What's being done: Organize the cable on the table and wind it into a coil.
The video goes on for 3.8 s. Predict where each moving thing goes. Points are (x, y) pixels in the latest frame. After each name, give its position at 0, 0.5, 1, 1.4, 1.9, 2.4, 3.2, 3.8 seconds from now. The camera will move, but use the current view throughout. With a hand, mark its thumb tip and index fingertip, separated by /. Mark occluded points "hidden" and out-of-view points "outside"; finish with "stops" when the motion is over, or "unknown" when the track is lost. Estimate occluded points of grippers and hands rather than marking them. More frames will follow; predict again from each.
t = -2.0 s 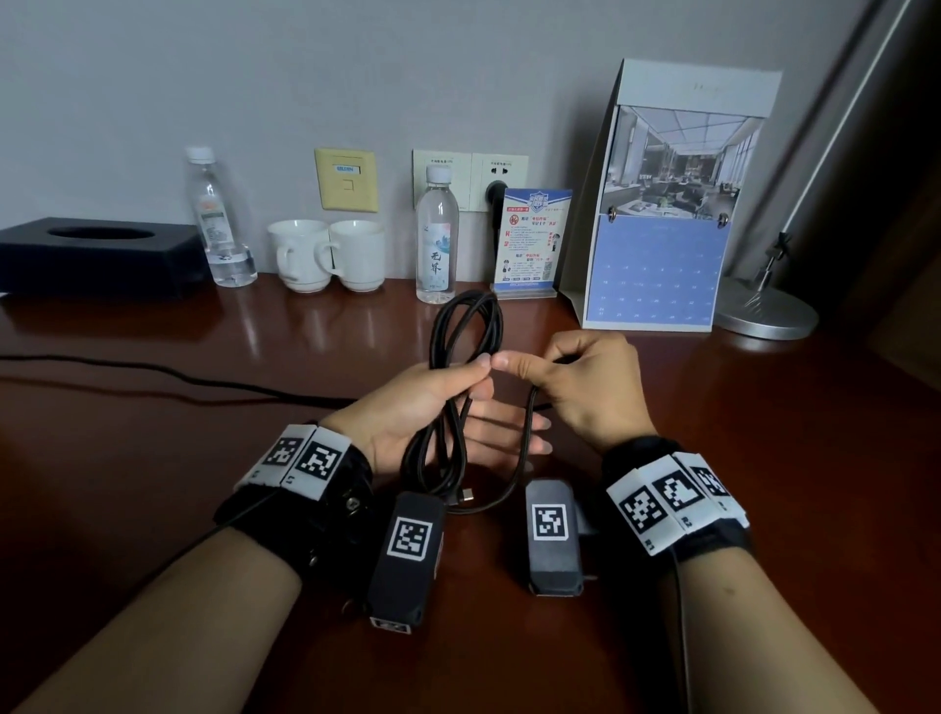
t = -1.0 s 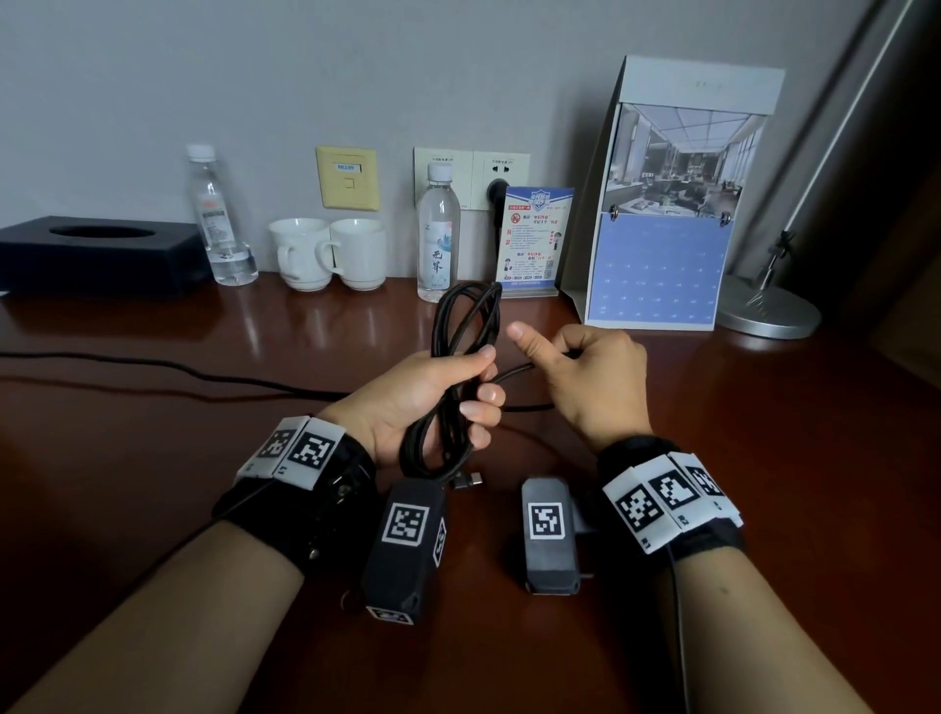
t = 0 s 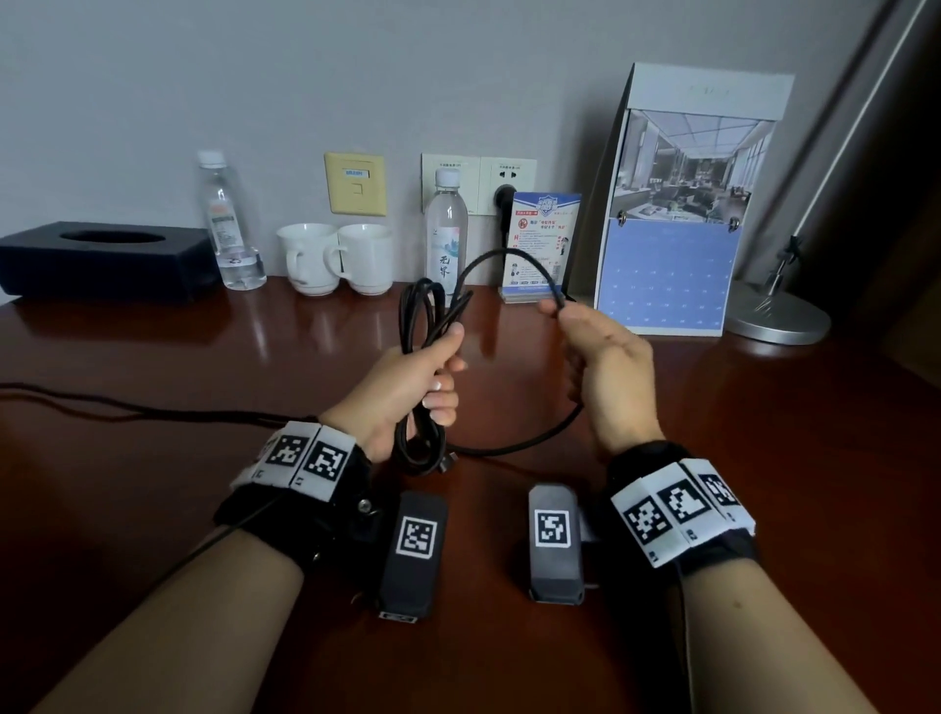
long black cable: (423, 371) (438, 369) (440, 374) (409, 353) (362, 338) (366, 343) (454, 395) (475, 403)
left hand: (465, 325)/(463, 365) (475, 301)/(463, 360) (452, 310)/(462, 360) (409, 289)/(421, 335) (367, 283)/(371, 322) (384, 290)/(375, 328) (505, 355)/(483, 386) (523, 365)/(508, 389)
right hand: (564, 316)/(542, 309) (482, 388)/(465, 400) (465, 382)/(470, 434) (459, 380)/(481, 455) (441, 398)/(498, 442) (630, 332)/(633, 347) (560, 334)/(585, 347) (540, 342)/(572, 355)

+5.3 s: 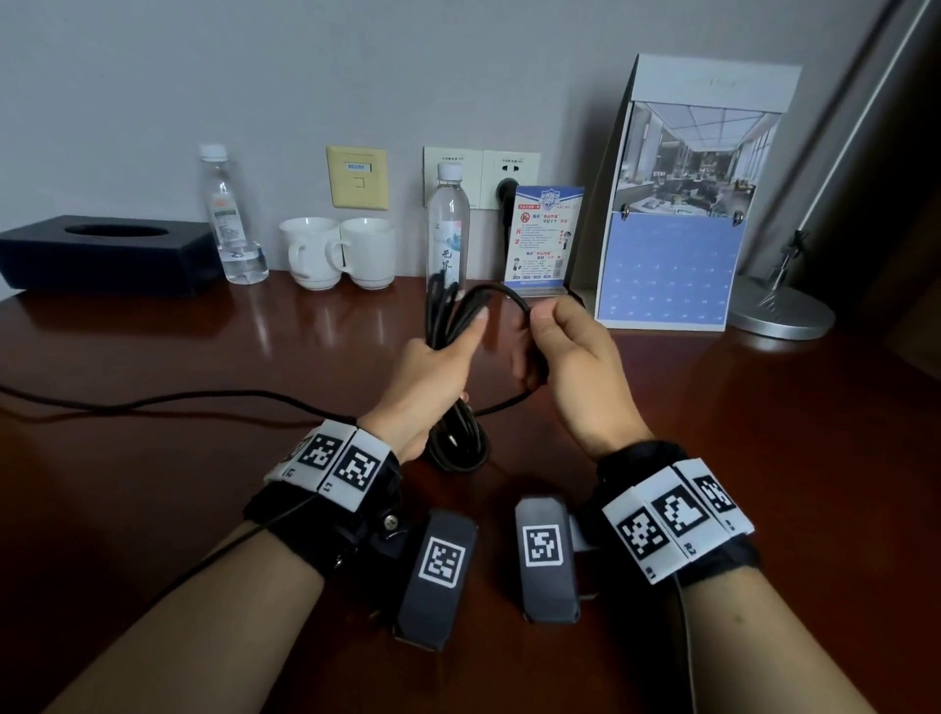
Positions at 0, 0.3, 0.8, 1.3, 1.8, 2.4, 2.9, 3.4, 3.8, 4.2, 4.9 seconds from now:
long black cable: (454, 383) (416, 360) (456, 357) (454, 355) (404, 340) (375, 329) (347, 330) (424, 356) (466, 392) (464, 391) (473, 407)
left hand: (487, 304)/(471, 355) (432, 288)/(429, 326) (507, 310)/(484, 354) (471, 289)/(463, 312) (373, 264)/(407, 313) (351, 256)/(382, 294) (335, 267)/(354, 300) (458, 295)/(444, 337) (516, 355)/(518, 386) (522, 351)/(521, 374) (510, 416)/(508, 433)
right hand: (533, 306)/(515, 330) (524, 334)/(506, 358) (481, 365)/(473, 395) (467, 371)/(462, 400) (454, 394)/(446, 429) (462, 412)/(469, 438) (573, 345)/(589, 374) (523, 335)/(555, 371) (522, 327)/(540, 354) (508, 328)/(540, 362) (516, 331)/(506, 341)

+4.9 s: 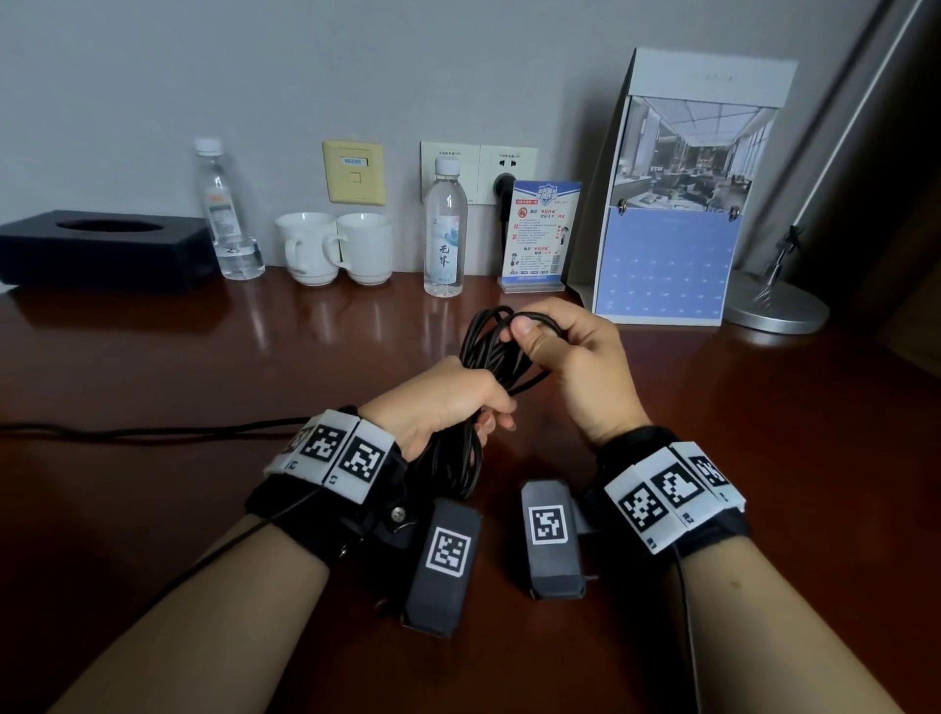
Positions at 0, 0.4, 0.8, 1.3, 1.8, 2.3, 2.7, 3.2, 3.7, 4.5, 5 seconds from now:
long black cable: (473, 400) (491, 404) (483, 407) (404, 335) (404, 335) (404, 324) (410, 323) (377, 316) (393, 324) (450, 377) (448, 371)
left hand: (510, 410)/(508, 426) (541, 441)/(512, 453) (547, 413)/(520, 442) (438, 278)/(419, 313) (433, 285)/(430, 315) (454, 293)/(427, 313) (430, 284)/(434, 302) (408, 262)/(414, 273) (433, 288)/(434, 297) (506, 349)/(513, 361) (490, 328)/(493, 349)
right hand: (515, 325)/(506, 335) (517, 322)/(542, 318) (530, 310)/(533, 331) (565, 314)/(568, 336) (547, 317)/(539, 325) (475, 381)/(474, 382) (457, 390)/(452, 409) (488, 365)/(501, 392) (575, 324)/(589, 355) (515, 331)/(515, 319) (504, 327)/(508, 336)

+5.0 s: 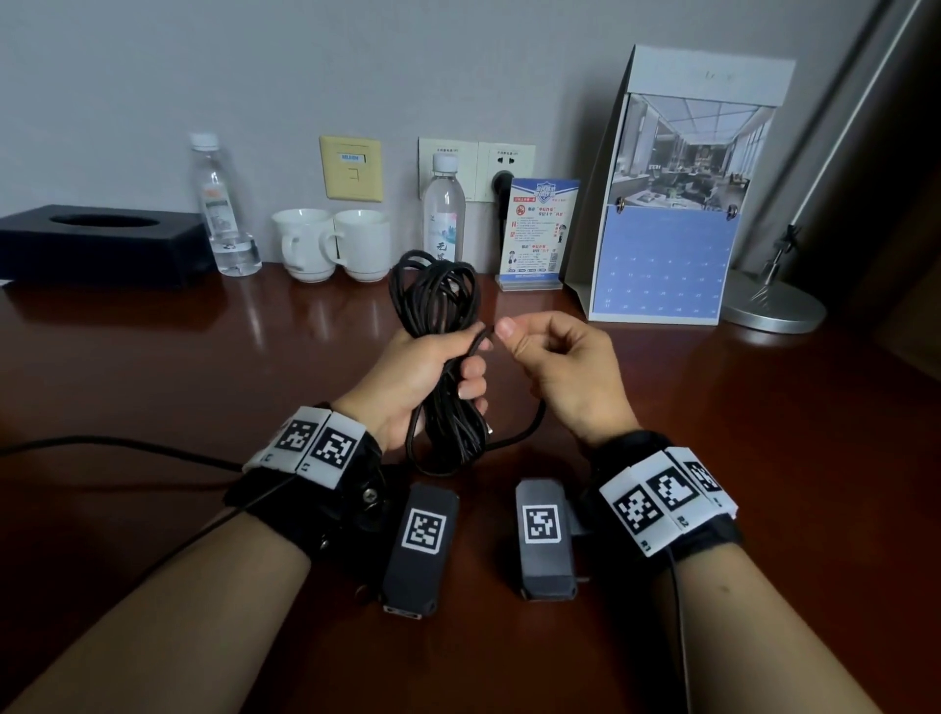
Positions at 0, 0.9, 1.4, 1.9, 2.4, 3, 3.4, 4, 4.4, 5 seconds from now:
long black cable: (444, 368) (399, 347) (446, 370) (435, 369) (453, 381) (484, 402) (457, 385) (419, 345) (415, 346) (415, 337)
left hand: (486, 325)/(489, 347) (428, 296)/(432, 317) (494, 328)/(492, 358) (476, 329)/(477, 361) (526, 333)/(497, 378) (532, 427)/(527, 429) (523, 380)/(509, 381) (463, 314)/(457, 328) (462, 309)/(473, 323) (447, 310)/(452, 317)
right hand: (500, 325)/(504, 333) (547, 299)/(547, 281) (546, 308)/(556, 312) (558, 297)/(563, 292) (535, 309)/(537, 302) (540, 300)/(527, 305) (515, 310)/(505, 351) (606, 303)/(599, 319) (487, 357)/(472, 357) (480, 358)/(480, 385)

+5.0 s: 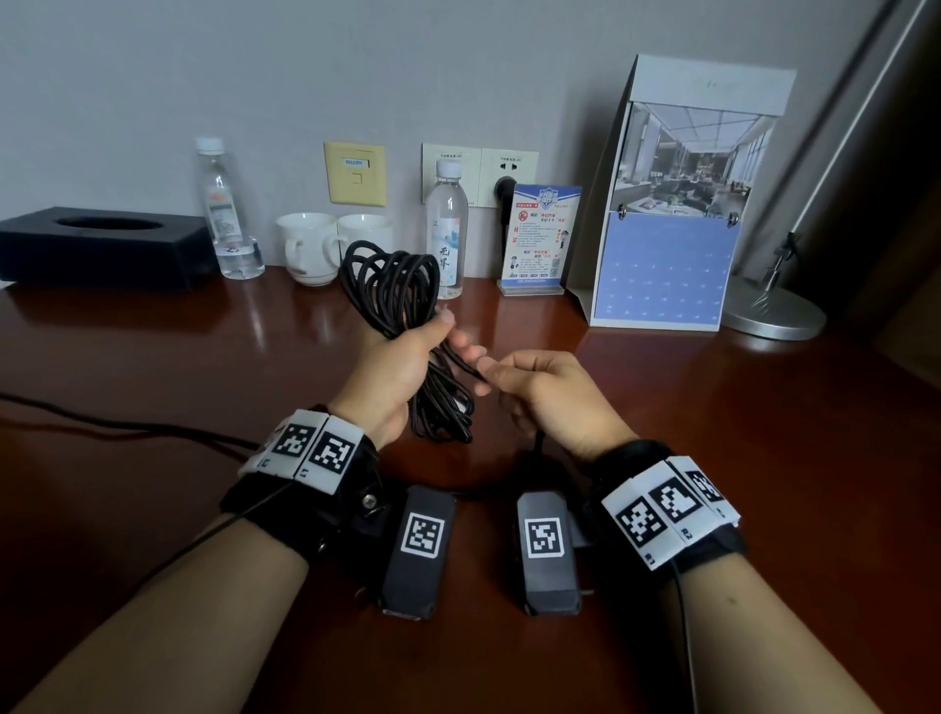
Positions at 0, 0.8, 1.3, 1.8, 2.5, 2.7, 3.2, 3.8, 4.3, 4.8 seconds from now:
long black cable: (419, 342) (391, 324) (327, 321) (372, 329) (442, 371) (451, 374) (377, 348) (438, 378) (473, 395) (505, 375)
left hand: (450, 315)/(456, 322) (414, 273)/(412, 296) (339, 280)/(328, 302) (402, 275)/(377, 310) (493, 351)/(493, 366) (500, 366)/(485, 370) (415, 322)/(411, 327) (506, 333)/(484, 364) (521, 396)/(522, 401) (536, 430)/(537, 412)
right hand: (483, 363)/(484, 390) (449, 420)/(426, 413) (490, 350)/(507, 380) (502, 360)/(524, 368) (476, 397)/(511, 356) (469, 389)/(514, 362) (666, 324)/(666, 341) (559, 304)/(533, 316) (534, 295)/(544, 363) (522, 304)/(526, 348)

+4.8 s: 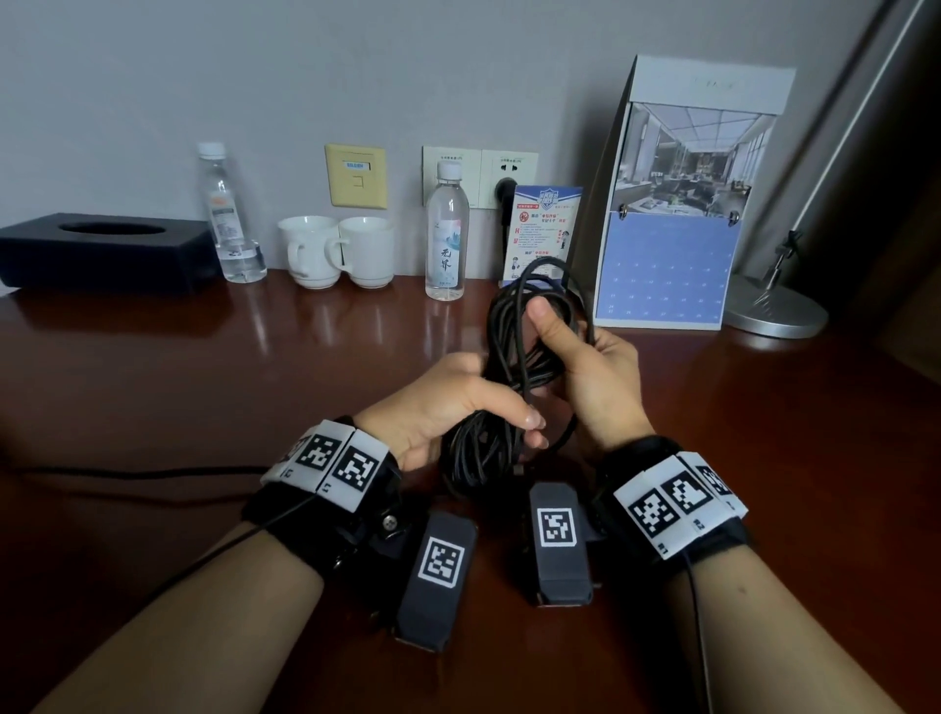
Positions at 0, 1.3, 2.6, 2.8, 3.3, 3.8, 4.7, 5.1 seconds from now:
long black cable: (509, 375) (473, 381) (491, 380) (483, 377) (414, 313) (344, 305) (442, 345) (464, 364)
left hand: (540, 430)/(541, 412) (524, 396)/(497, 415) (538, 390)/(526, 410) (526, 381)/(513, 400) (445, 289)/(450, 318) (366, 280)/(366, 294) (478, 309)/(470, 322) (480, 292)/(505, 365)
right hand: (525, 304)/(529, 348) (557, 317)/(564, 355) (525, 329)/(510, 348) (515, 339)/(506, 373) (490, 331)/(425, 399) (615, 327)/(626, 333) (501, 327)/(479, 366) (496, 335)/(467, 350)

